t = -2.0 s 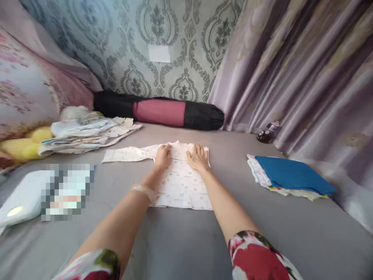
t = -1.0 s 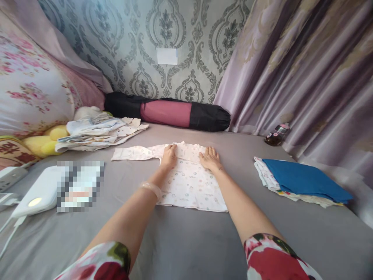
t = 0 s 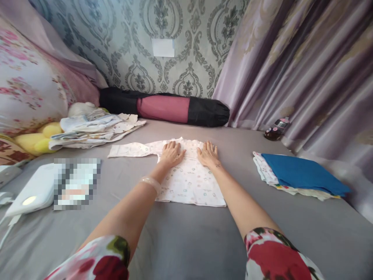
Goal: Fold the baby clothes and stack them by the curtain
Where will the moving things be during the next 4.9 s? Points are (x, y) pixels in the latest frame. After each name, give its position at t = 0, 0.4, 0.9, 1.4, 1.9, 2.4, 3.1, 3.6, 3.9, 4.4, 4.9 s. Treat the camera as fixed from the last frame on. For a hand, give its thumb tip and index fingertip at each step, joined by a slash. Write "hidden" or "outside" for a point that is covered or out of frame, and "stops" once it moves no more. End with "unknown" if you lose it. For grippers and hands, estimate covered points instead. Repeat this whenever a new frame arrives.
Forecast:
left hand: (185, 151)/(181, 147) (184, 151)/(181, 147) (183, 151)/(181, 148) (184, 150)/(180, 147) (187, 186)/(186, 171) (153, 177)/(156, 175) (120, 150)/(119, 145) (122, 141)/(119, 141) (128, 121)/(130, 118) (177, 125)/(176, 124) (167, 135)/(168, 132)
right hand: (198, 148)/(205, 143) (208, 147)/(208, 141) (211, 164)/(210, 156) (211, 171)/(208, 161) (200, 184)/(200, 170) (208, 190)/(204, 179) (196, 150)/(199, 143) (165, 147)/(165, 146) (160, 147)/(164, 142) (189, 139)/(183, 140) (210, 141)/(194, 141)

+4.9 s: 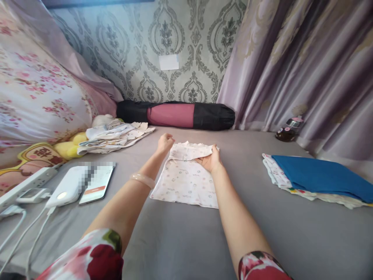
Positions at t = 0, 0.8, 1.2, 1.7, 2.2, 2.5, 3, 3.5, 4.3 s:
left hand: (173, 140)/(175, 137) (181, 151)/(179, 146) (182, 149)/(180, 144) (193, 155)/(193, 149) (191, 152)/(192, 147) (192, 152)/(192, 146) (191, 152)/(189, 145) (189, 152)/(188, 145) (190, 158)/(189, 150)
right hand: (215, 144)/(199, 144) (208, 152)/(209, 145) (213, 151)/(213, 143) (196, 156)/(195, 150) (198, 152)/(197, 151) (200, 152)/(198, 147) (199, 152)/(201, 145) (200, 153)/(200, 146) (195, 158)/(194, 151)

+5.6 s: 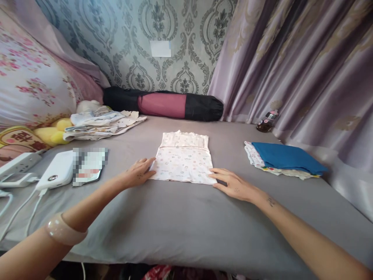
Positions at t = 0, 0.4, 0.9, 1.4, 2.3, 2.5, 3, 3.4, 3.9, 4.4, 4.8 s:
white patterned baby shirt: (184, 157) (183, 158) (184, 157) (185, 147) (186, 142) stops
left hand: (154, 170)/(156, 161) (152, 178)/(158, 172) (153, 168)/(154, 168) (158, 142)/(158, 147) (165, 136)/(165, 134) (164, 136)/(165, 134) (165, 133)/(162, 134) (184, 139)/(183, 135) (183, 141)/(183, 136) stops
right hand: (214, 184)/(207, 177) (221, 182)/(208, 179) (216, 177)/(211, 178) (214, 148)/(210, 147) (211, 137)/(207, 136) (210, 139)/(208, 137) (209, 137)/(209, 139) (186, 140)/(185, 135) (185, 141)/(184, 135) (187, 140)/(191, 134) (188, 141)/(190, 136)

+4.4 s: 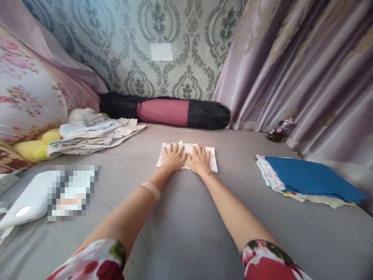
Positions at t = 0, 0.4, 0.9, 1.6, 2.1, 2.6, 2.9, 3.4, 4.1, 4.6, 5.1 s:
left hand: (186, 155)/(183, 147) (183, 156)/(183, 147) (180, 153)/(177, 146) (175, 151)/(170, 145) (166, 146)/(170, 148) (160, 143)/(166, 144) (157, 142)/(163, 142) (157, 141)/(163, 142) (169, 147)/(173, 145) (176, 154)/(176, 148) (180, 158)/(177, 148)
right hand: (189, 154)/(194, 146) (191, 155)/(193, 148) (194, 155)/(196, 147) (198, 153)/(207, 148) (182, 152)/(187, 145) (177, 151)/(181, 144) (170, 151)/(175, 144) (163, 150)/(165, 144) (177, 150)/(179, 144) (180, 153)/(181, 145) (187, 154)/(189, 146)

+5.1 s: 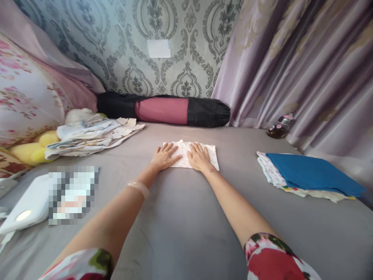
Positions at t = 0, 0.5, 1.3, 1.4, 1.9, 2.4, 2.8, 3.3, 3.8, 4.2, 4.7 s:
white patterned baby shirt: (188, 156) (188, 155) (188, 156) (188, 156) (188, 156) (189, 153) (191, 142) (191, 150) (189, 167) stops
left hand: (181, 157)/(178, 147) (181, 156)/(177, 146) (172, 146)/(174, 145) (172, 146)/(173, 144) (174, 145)/(172, 144) (170, 143)/(172, 141) (169, 131)/(170, 131) (164, 145)/(169, 144) (160, 175)/(169, 173) (160, 180)/(167, 177) (187, 163)/(188, 156)
right hand: (188, 152)/(190, 145) (200, 151)/(202, 144) (206, 149)/(203, 146) (206, 149)/(203, 146) (207, 150)/(206, 149) (208, 146)/(208, 143) (216, 137)/(213, 134) (218, 149)/(213, 148) (219, 178)/(211, 177) (222, 183)/(211, 181) (190, 165)/(190, 154)

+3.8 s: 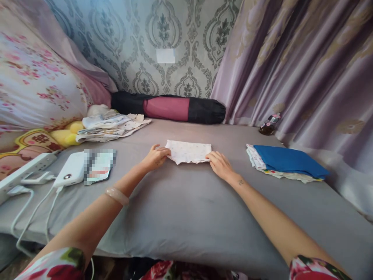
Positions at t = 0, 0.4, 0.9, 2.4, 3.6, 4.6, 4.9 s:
left hand: (165, 157)/(172, 156) (165, 161)/(170, 160) (187, 150)/(188, 145) (187, 150)/(184, 143) (178, 149)/(177, 144) (168, 146)/(171, 144) (164, 147)/(169, 142)
right hand: (212, 161)/(206, 160) (215, 165)/(206, 164) (189, 151)/(189, 144) (190, 151)/(193, 144) (198, 151)/(198, 146) (187, 148)/(191, 142) (185, 150)/(190, 144)

